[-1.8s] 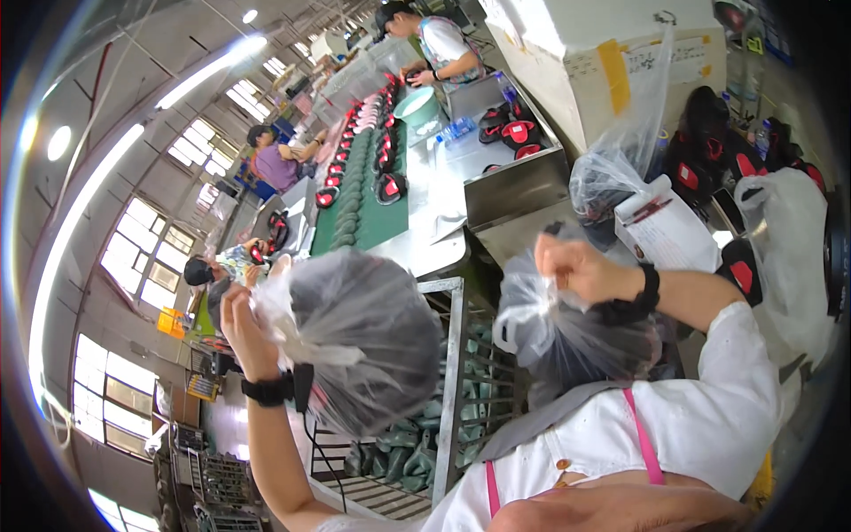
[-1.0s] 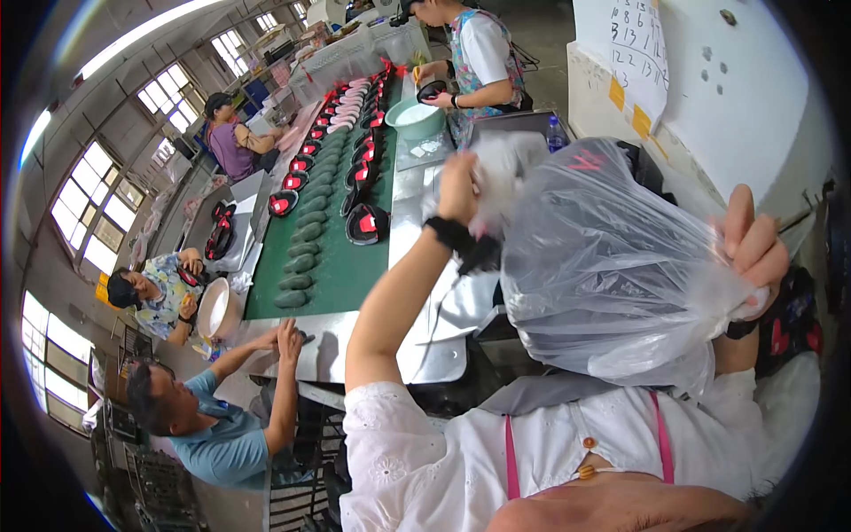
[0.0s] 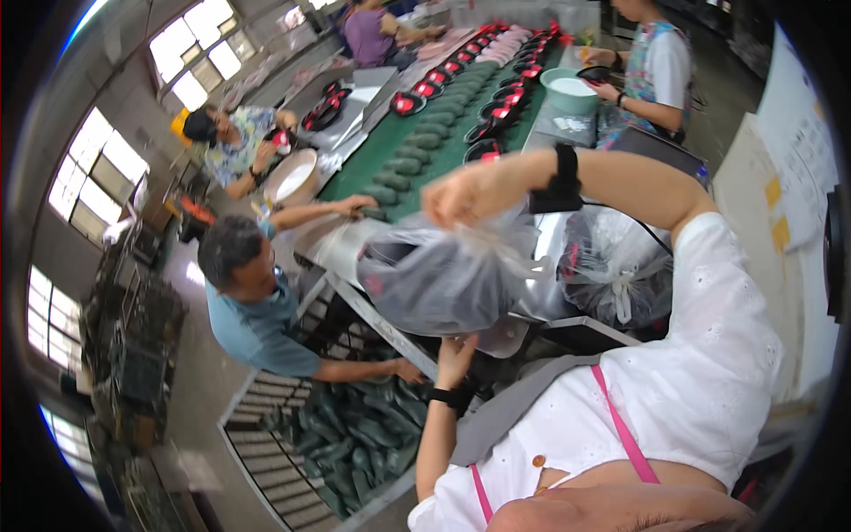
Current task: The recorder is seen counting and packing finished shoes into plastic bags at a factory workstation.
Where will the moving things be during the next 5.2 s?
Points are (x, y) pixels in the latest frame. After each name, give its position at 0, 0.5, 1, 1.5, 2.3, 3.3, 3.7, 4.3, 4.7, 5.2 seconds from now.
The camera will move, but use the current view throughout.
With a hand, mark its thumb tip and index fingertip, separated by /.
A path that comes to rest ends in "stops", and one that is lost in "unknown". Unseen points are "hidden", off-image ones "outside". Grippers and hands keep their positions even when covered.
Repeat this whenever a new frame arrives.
clear plastic bag of shoe uppers: (436, 277) (455, 227) (448, 248) (447, 253) (456, 242) (443, 254) (455, 252) (455, 250) (473, 251) (468, 244)
left hand: (473, 336)/(461, 320) (464, 295)/(426, 271) (423, 260)/(416, 251) (461, 273)/(452, 243) (473, 245)/(464, 238) (472, 245)/(467, 240) (446, 238)/(441, 221) (435, 291)/(419, 258) (455, 270)/(462, 247) (393, 239)/(395, 237)
right hand: (466, 226)/(461, 232) (521, 246)/(506, 244) (477, 302)/(477, 295) (485, 279)/(482, 276) (486, 220)/(485, 229) (484, 244)/(484, 241) (502, 228)/(499, 223) (447, 323)/(447, 318) (517, 249)/(515, 247) (532, 264)/(539, 257)

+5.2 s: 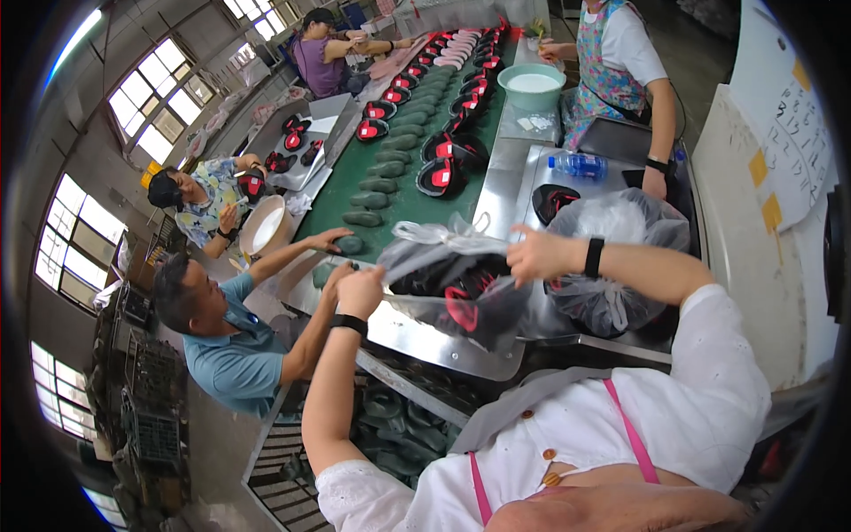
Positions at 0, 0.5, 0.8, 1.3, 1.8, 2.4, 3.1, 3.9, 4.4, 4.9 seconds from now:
clear plastic bag of shoe uppers: (452, 279) (444, 274) (448, 286) (440, 279) (431, 226) stops
stack of black and red shoe uppers: hidden hidden hidden (523, 354) (504, 349) (464, 317) (432, 264) (434, 321) (463, 289) (452, 291)
black and red shoe upper: hidden hidden hidden hidden hidden hidden (529, 227) (489, 209) (467, 200) (467, 200)
left hand: (375, 282)/(377, 280) (363, 311)/(360, 311) (406, 304)/(403, 302) (479, 385)/(460, 347) (503, 382)/(508, 351) (445, 339)/(451, 324) (412, 284)/(422, 285) (441, 365)/(444, 340) (503, 313)/(481, 307) (447, 325)/(447, 317)
right hand: (521, 284)/(526, 276) (535, 235)/(538, 233) (539, 277)/(523, 262) (545, 287)/(536, 279) (539, 356)/(537, 352) (499, 331)/(488, 287) (548, 197)/(528, 193) (525, 270)/(513, 270) (483, 307)/(476, 304) (484, 294)/(478, 259)

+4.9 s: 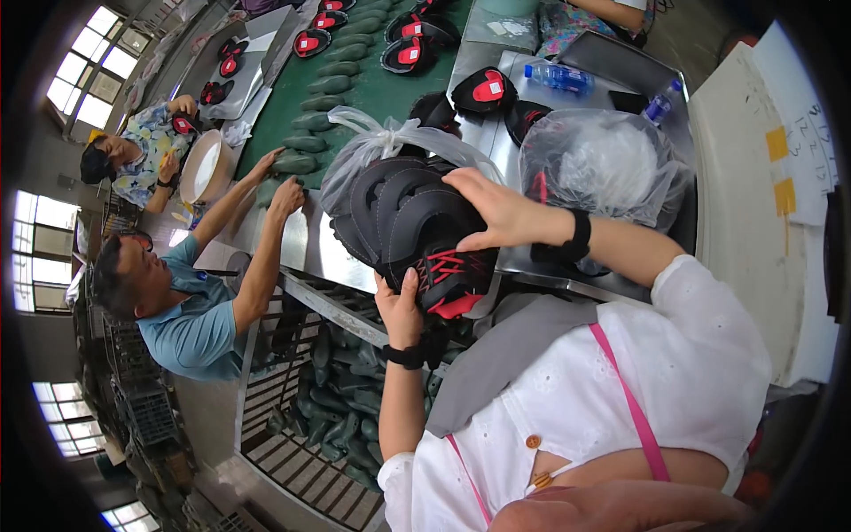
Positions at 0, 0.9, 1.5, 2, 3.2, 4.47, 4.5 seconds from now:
stack of black and red shoe uppers: (419, 233) (366, 251) (363, 236) (349, 229) (261, 120) stops
black and red shoe upper: hidden hidden hidden hidden (433, 251) (446, 258) (460, 256)
left hand: (414, 272)/(413, 260) (354, 276)/(347, 253) (360, 275)/(356, 255) (325, 241)/(310, 220) (433, 265)/(397, 240) (428, 304)/(426, 264) (444, 303)/(434, 262)
right hand: (459, 238)/(451, 192) (502, 288)/(517, 276) (499, 261)/(500, 259) (470, 199)/(476, 138) (463, 269)/(459, 245) (464, 246)/(444, 199) (466, 245)/(441, 201)

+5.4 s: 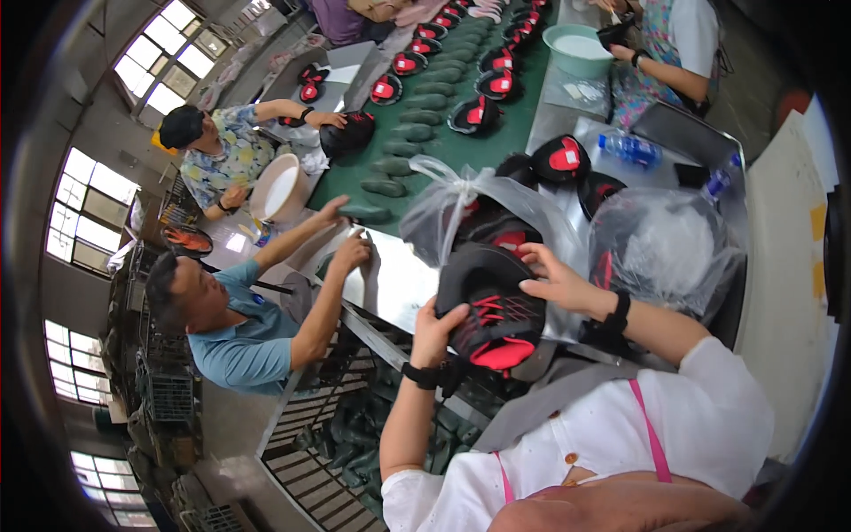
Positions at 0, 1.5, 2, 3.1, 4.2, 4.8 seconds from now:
clear plastic bag of shoe uppers: (485, 219) (520, 292) (524, 299) stops
black and red shoe upper: (492, 303) (505, 299) (485, 304) (476, 338) (509, 245) (592, 177)
black and red shoe upper: hidden hidden hidden hidden (501, 328) (494, 185)
left hand: (464, 302)/(456, 288) (433, 320)/(434, 310) (482, 326)/(444, 293) (466, 343)/(452, 323) (458, 296)/(452, 288) (466, 176)/(459, 170)
right hand: (525, 286)/(521, 253) (582, 225)/(574, 219) (507, 305)/(500, 259) (535, 374)/(530, 372) (545, 294)/(544, 258) (614, 218)/(623, 192)

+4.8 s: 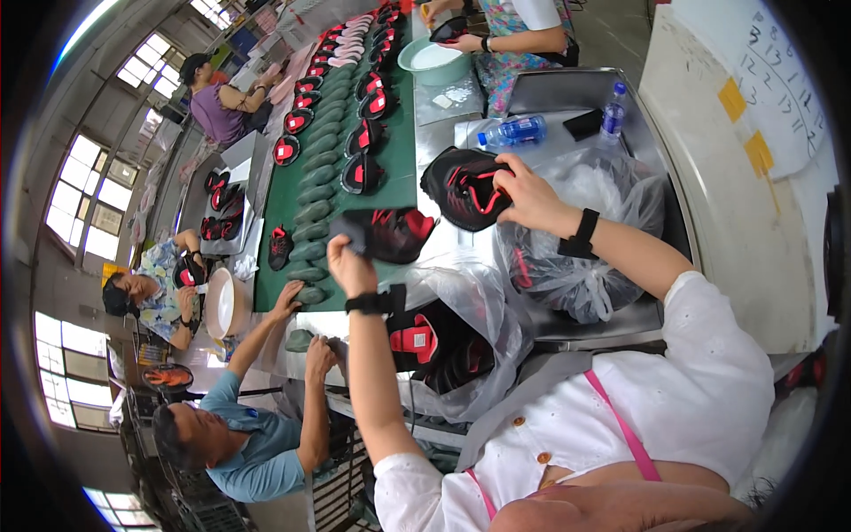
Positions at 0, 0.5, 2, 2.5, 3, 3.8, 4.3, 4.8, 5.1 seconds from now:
black and red shoe upper: (468, 188) (449, 209) stops
stack of black and red shoe uppers: (423, 339) (422, 329) (439, 353) (413, 335) (399, 328) (428, 284) (518, 147) (492, 141) (492, 141)
left hand: (358, 237)/(349, 235) (392, 315)/(400, 310) (407, 372)/(403, 367) (401, 377)/(382, 359) (398, 371)/(386, 351) (406, 320)/(403, 291) (436, 210)/(448, 204) (454, 351)/(428, 331) (437, 353)/(417, 331)
right hand: (505, 215)/(503, 187) (471, 342)/(458, 331) (440, 330)/(428, 312) (466, 353)/(433, 280) (485, 340)/(493, 312) (511, 321)/(525, 280) (567, 137)/(563, 129) (427, 325)/(411, 327) (432, 300)/(425, 307)

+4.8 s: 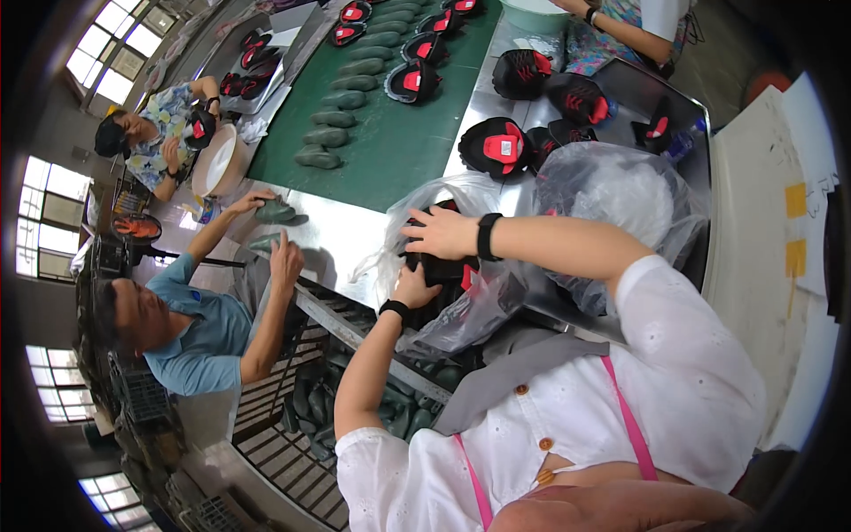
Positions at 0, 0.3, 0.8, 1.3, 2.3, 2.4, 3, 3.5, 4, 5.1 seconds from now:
black shoe upper with red laces: (439, 239) (437, 248) (531, 207) (527, 179) (642, 152) (605, 161) (488, 194) (516, 223) (607, 132) (553, 144)
black and red shoe upper: hidden hidden (439, 253) (429, 261) (444, 253) (451, 252) (416, 285) (375, 269) (500, 143) (278, 138)
left hand: (438, 288)/(420, 257) (422, 283)/(410, 254) (422, 252)/(409, 234) (416, 256)/(391, 270) (433, 247)/(417, 244) (435, 249)/(425, 237) (389, 253)/(400, 265) (359, 321)/(374, 327) (399, 297)/(410, 286) (361, 205)/(364, 196)
right hand: (428, 251)/(411, 247) (445, 228)/(434, 232) (519, 168)/(480, 183) (491, 203)/(462, 207) (628, 138)/(592, 144) (597, 151)/(556, 162) (476, 204)/(459, 210) (469, 242)/(430, 226) (562, 158)/(538, 150) (457, 284)/(450, 284)

